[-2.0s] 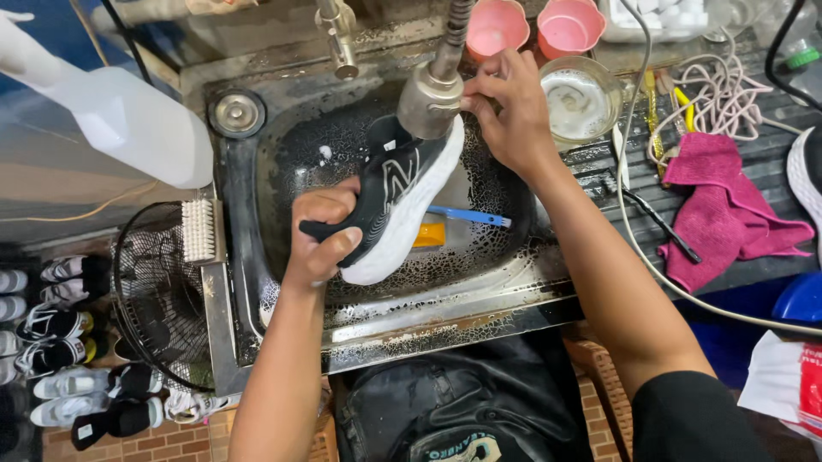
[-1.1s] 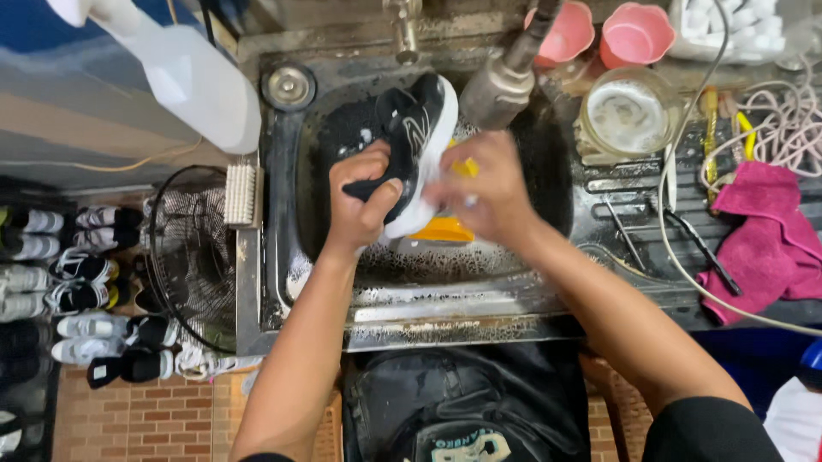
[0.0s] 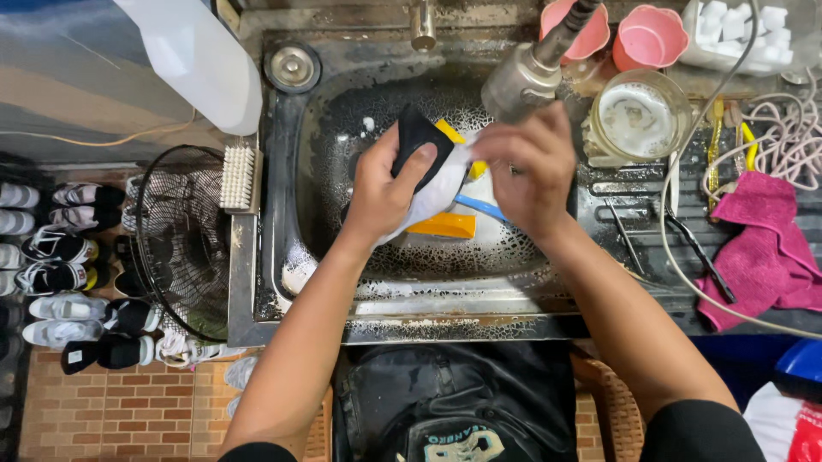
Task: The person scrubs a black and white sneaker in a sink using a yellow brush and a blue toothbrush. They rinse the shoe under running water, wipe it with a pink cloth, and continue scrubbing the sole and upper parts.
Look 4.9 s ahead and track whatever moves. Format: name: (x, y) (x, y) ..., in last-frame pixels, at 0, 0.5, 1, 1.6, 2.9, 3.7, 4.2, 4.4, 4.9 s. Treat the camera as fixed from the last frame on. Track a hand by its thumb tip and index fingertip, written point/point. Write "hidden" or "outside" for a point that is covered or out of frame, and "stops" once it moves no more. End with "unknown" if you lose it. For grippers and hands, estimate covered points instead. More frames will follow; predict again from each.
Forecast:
black and white sneaker: (421, 173) (417, 181) (404, 188) (409, 187) (417, 167) (401, 168) (397, 164) (399, 166) (415, 170)
small white sponge piece: (485, 161) (470, 140) (472, 142) (474, 144) hidden hidden (439, 181) (441, 181) (461, 168)
left hand: (428, 153)/(430, 164) (422, 151)/(424, 152) (410, 141)/(415, 142) (418, 148)/(412, 144) (437, 169)/(421, 178) (396, 173)/(392, 162) (393, 165)/(389, 159) (397, 167)/(393, 166) (444, 182)/(420, 180)
right hand: (476, 142)/(468, 161) (469, 144)/(461, 164) (433, 183)/(445, 193) (454, 152)/(445, 158) (457, 181)/(443, 202) (453, 178)/(448, 193) (445, 186)/(446, 190) (443, 190)/(445, 194) (480, 162)/(464, 187)

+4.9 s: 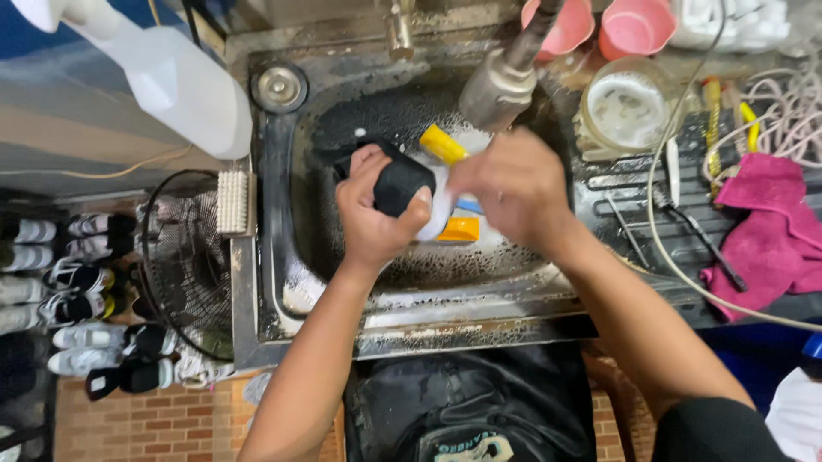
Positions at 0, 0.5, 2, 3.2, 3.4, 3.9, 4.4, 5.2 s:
black and white sneaker: (401, 186) (418, 171) (404, 206) (406, 211) (403, 213) (398, 211) (402, 206) (394, 204)
small white sponge piece: (444, 182) (463, 169) hidden hidden hidden (459, 195) (456, 195) (452, 195)
left hand: (430, 196)/(408, 195) (438, 203)/(418, 163) (400, 164)/(401, 163) (412, 168)/(405, 159) (411, 165)/(404, 155) (399, 162)/(404, 169) (396, 155)/(409, 165) (376, 154)/(390, 161)
right hand: (461, 176)/(449, 201) (473, 145)/(467, 155) (389, 295)/(366, 305) (417, 217)/(414, 229) (419, 214)/(409, 226) (424, 186)/(420, 195) (422, 205)/(408, 218) (410, 225)/(404, 230)

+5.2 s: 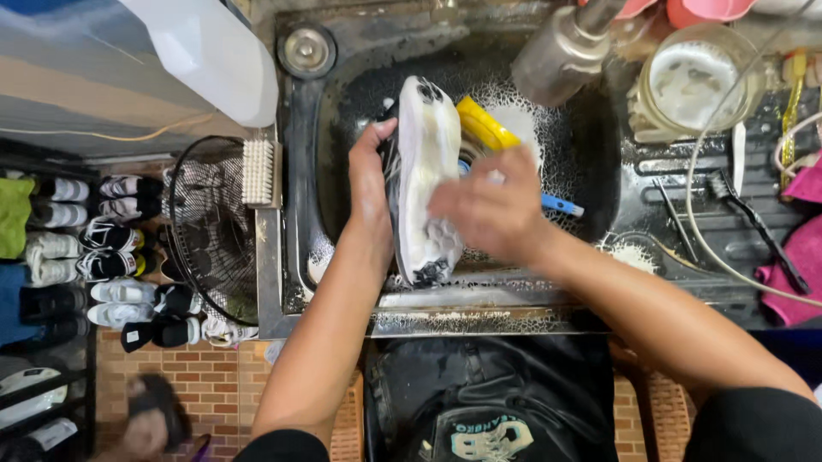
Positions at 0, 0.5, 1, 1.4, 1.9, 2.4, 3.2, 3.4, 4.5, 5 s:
black and white sneaker: (424, 182) (422, 187) (430, 192) (439, 190) (426, 187) (420, 186) (427, 184) (421, 188) (425, 192) (430, 183)
small white sponge piece: (493, 177) hidden hidden hidden hidden hidden hidden (475, 183) hidden hidden
left hand: (407, 127)/(421, 135) (418, 138)/(425, 146) (445, 146)/(428, 122) (451, 142)/(440, 122) (437, 136)/(424, 124) (414, 142)/(410, 132) (429, 139)/(410, 129) (438, 141)/(420, 125) (436, 140)/(438, 146) (432, 126)/(435, 135)
right hand: (446, 209)/(437, 213) (451, 178)/(443, 196) (468, 159)/(464, 170) (478, 138)/(466, 151) (437, 200)/(444, 210) (430, 245)/(418, 266) (442, 203)/(429, 218) (448, 181)/(442, 199) (440, 204)/(435, 221) (447, 202)/(434, 217)

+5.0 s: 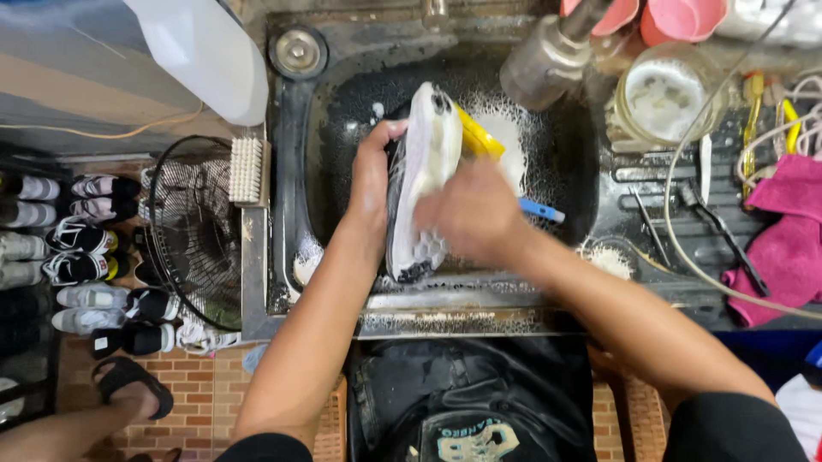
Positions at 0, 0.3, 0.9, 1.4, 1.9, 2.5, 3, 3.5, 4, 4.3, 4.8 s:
black and white sneaker: (419, 184) (422, 190) (430, 183) (433, 187) (437, 185) (432, 186) (434, 176) (451, 160) (423, 147) (377, 131) (376, 123)
small white sponge piece: hidden (457, 160) hidden hidden hidden (434, 166) (458, 158) (485, 150) (578, 166) (629, 175) (687, 158)
left hand: (422, 127)/(424, 137) (425, 138)/(431, 145) (442, 148)/(437, 128) (446, 139)/(443, 137) (452, 141)/(456, 136) (399, 129)/(426, 118) (465, 143)/(464, 128) (460, 161)/(444, 175) (386, 129)/(379, 148) (291, 103)/(315, 89) (337, 126)/(345, 109)
right hand: (437, 198)/(424, 214) (461, 143)/(454, 154) (468, 167)/(450, 180) (479, 145)/(465, 161) (480, 156)/(466, 166) (462, 151)/(453, 157) (485, 136)/(482, 147) (507, 137)/(503, 159) (490, 184)/(468, 191) (654, 191)/(654, 191) (458, 97)/(442, 16)

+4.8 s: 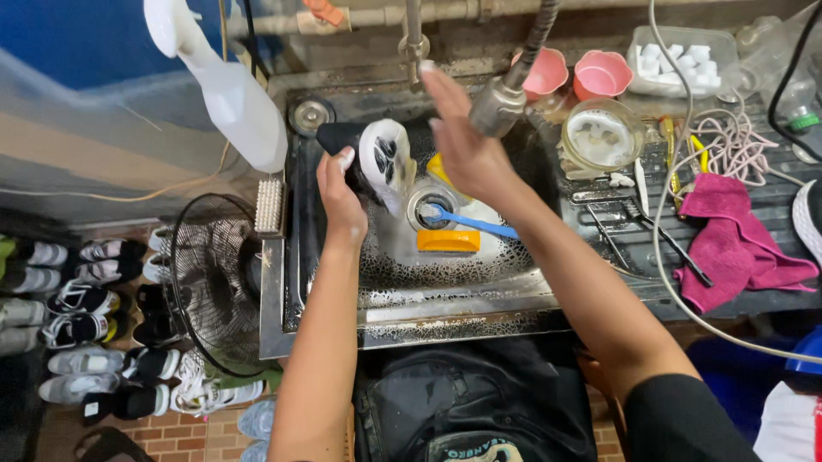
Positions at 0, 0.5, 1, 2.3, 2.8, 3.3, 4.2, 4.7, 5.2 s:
black and white sneaker: (379, 160) (431, 157) (454, 145) (411, 160) (393, 163) (397, 155) (443, 156) (395, 162) (360, 157)
left hand: (348, 163)/(354, 150) (429, 171)/(432, 141) (441, 127)/(433, 98) (360, 167)/(358, 175) (316, 169)/(331, 186) (313, 159)/(346, 131) (420, 151)/(436, 144) (349, 165)/(363, 153) (296, 179)/(311, 158)
right hand: (441, 130)/(427, 79) (476, 171)/(467, 170) (499, 154)/(483, 163) (438, 63)/(407, 86) (425, 60)/(396, 87) (469, 74)/(471, 87) (428, 210)/(479, 129) (450, 179)/(448, 172) (443, 194)/(432, 168)

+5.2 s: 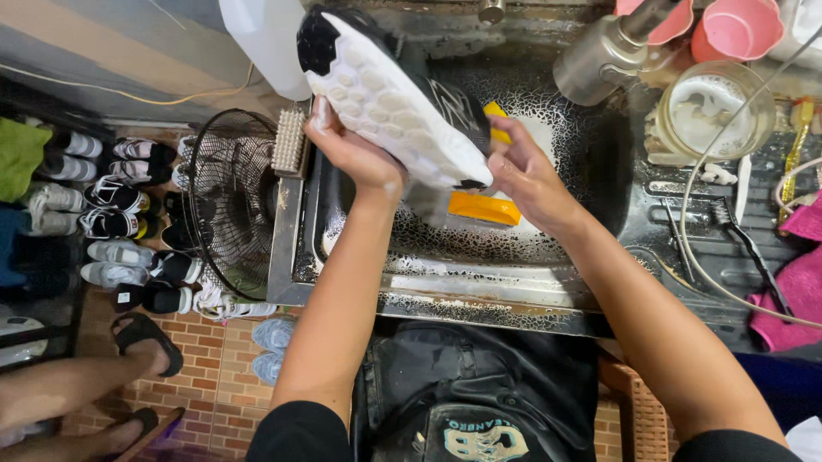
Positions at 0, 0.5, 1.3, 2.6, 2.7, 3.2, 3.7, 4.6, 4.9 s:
black and white sneaker: (398, 103) (426, 97) (473, 74) (488, 95) (489, 94) (473, 89) (455, 102) (499, 133) (471, 162)
left hand: (317, 120)/(337, 97) (337, 99)/(346, 54) (488, 119)/(393, 38) (485, 109)/(422, 91) (482, 106)/(425, 90) (465, 105)/(411, 82) (437, 114)/(456, 109) (453, 182)/(456, 174) (398, 165)/(472, 171)
right hand: (493, 166)/(484, 128) (485, 161)/(527, 107) (530, 138)/(553, 119) (521, 156)/(557, 91) (514, 160)/(546, 99) (507, 172)/(533, 120) (504, 158)/(520, 127) (567, 118)/(572, 122) (519, 145)/(515, 145)

